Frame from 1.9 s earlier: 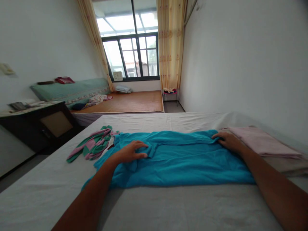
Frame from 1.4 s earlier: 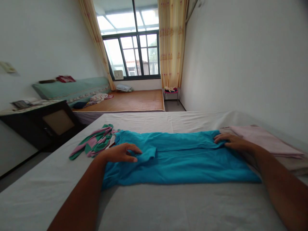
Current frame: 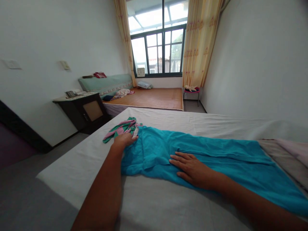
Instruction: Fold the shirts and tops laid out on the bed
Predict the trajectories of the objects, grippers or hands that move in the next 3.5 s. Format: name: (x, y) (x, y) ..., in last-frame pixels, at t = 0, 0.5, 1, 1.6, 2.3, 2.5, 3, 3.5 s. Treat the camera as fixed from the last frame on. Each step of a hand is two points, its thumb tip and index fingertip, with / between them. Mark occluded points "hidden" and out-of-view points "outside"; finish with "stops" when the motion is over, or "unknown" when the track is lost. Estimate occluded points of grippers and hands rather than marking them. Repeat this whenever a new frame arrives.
turquoise T-shirt: (195, 151) (203, 154) (203, 156) (209, 158) (192, 163) (190, 163) (204, 155) (192, 167)
left hand: (139, 137)/(133, 135) (145, 135)/(138, 136) (150, 149)/(152, 140) (151, 149)/(152, 142) (149, 132)/(151, 130) (145, 131)/(148, 130) (147, 133)/(149, 131) (155, 141)/(156, 131)
right hand: (178, 176)/(169, 162) (182, 169)/(174, 163) (183, 163)/(172, 160) (181, 157)/(177, 155) (185, 148)/(183, 144) (185, 151)/(182, 149) (178, 158)/(174, 145) (180, 153)/(179, 149)

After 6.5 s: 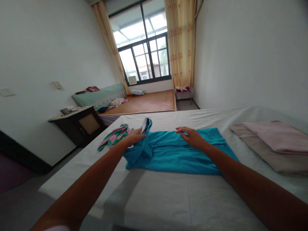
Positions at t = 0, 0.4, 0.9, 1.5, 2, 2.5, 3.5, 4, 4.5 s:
turquoise T-shirt: (178, 153) (185, 154) (188, 149) (187, 146) (180, 158) (189, 152) (181, 153) (166, 152) (158, 153)
left hand: (145, 137)/(145, 134) (165, 138)/(165, 138) (159, 139)/(161, 135) (158, 142)/(161, 138) (160, 149)/(167, 148) (158, 150)/(167, 149) (152, 142)/(157, 142) (149, 136)/(153, 135) (147, 135)/(147, 129)
right hand: (181, 135)/(176, 134) (182, 136)/(177, 136) (163, 181)/(154, 160) (164, 158)/(161, 153) (174, 147)/(170, 142) (213, 143)/(219, 137) unknown

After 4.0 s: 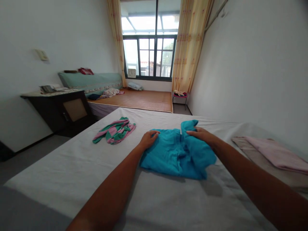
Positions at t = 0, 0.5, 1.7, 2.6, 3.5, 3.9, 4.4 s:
turquoise T-shirt: (177, 154) (166, 154) (169, 144) (167, 154) (174, 148) (178, 146) (179, 147)
left hand: (158, 134)/(161, 134) (155, 132)/(154, 127) (155, 135)/(156, 133) (155, 135)/(156, 133) (157, 137)/(158, 133) (165, 141)/(166, 136) (167, 142)/(168, 137)
right hand: (187, 133)/(186, 134) (170, 139)/(166, 135) (167, 164)/(159, 150) (176, 143)/(173, 136) (183, 137)/(182, 130) (181, 140)/(180, 131) (184, 138)/(183, 132)

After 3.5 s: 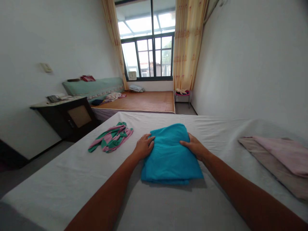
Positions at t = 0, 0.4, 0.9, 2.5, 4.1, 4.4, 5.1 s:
turquoise T-shirt: (170, 155) (174, 153) (173, 156) (167, 162) outside outside outside
left hand: (153, 142)/(155, 138) (161, 147)/(163, 141) (163, 148)/(165, 142) (159, 146)/(160, 139) (158, 147)/(160, 141) (157, 149)/(160, 144) (120, 139)/(120, 139)
right hand: (180, 142)/(180, 134) (179, 145)/(178, 135) (183, 143)/(181, 135) (187, 147)/(186, 146) (298, 147)/(292, 140) (227, 148)/(222, 142) (190, 164)/(183, 159)

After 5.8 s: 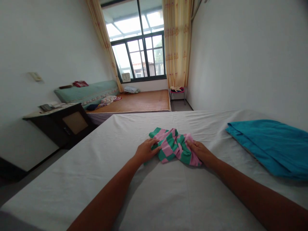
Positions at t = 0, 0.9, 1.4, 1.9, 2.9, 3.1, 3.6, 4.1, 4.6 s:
pink and green striped shirt: (173, 146) (176, 144) (175, 144) (171, 143) (167, 156) (167, 157) (166, 156) (164, 150) (165, 150)
left hand: (158, 148)/(159, 142) (149, 142)/(151, 142) (159, 154)/(160, 154) unknown
right hand: (186, 141)/(182, 146) (201, 134)/(198, 130) (203, 143)/(199, 139) (196, 115)/(195, 115) (201, 170)/(193, 168) (195, 145)/(189, 142) (186, 136)/(183, 138) (182, 128)/(184, 122) (183, 131)/(179, 127)

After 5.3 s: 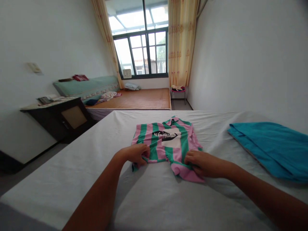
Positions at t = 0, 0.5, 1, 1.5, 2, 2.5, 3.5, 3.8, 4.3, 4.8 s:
pink and green striped shirt: (167, 144) (166, 144) (167, 151) (168, 142) (168, 142) (169, 142) (169, 146) stops
left hand: (142, 163)/(148, 159) (141, 158)/(147, 159) (145, 167)/(150, 166) (141, 149)/(143, 144) (139, 153)/(142, 150) (136, 162)/(141, 156) (139, 153)/(142, 150) (152, 144)/(157, 142) (175, 164)/(180, 153) (142, 153)/(146, 151)
right hand: (196, 171)/(188, 170) (197, 174)/(186, 170) (201, 168)/(196, 169) (194, 139)/(194, 135) (204, 150)/(196, 144) (206, 151)/(200, 147) (189, 139)/(187, 133) (192, 138)/(190, 133) (204, 155)/(196, 152) (198, 151)/(199, 150)

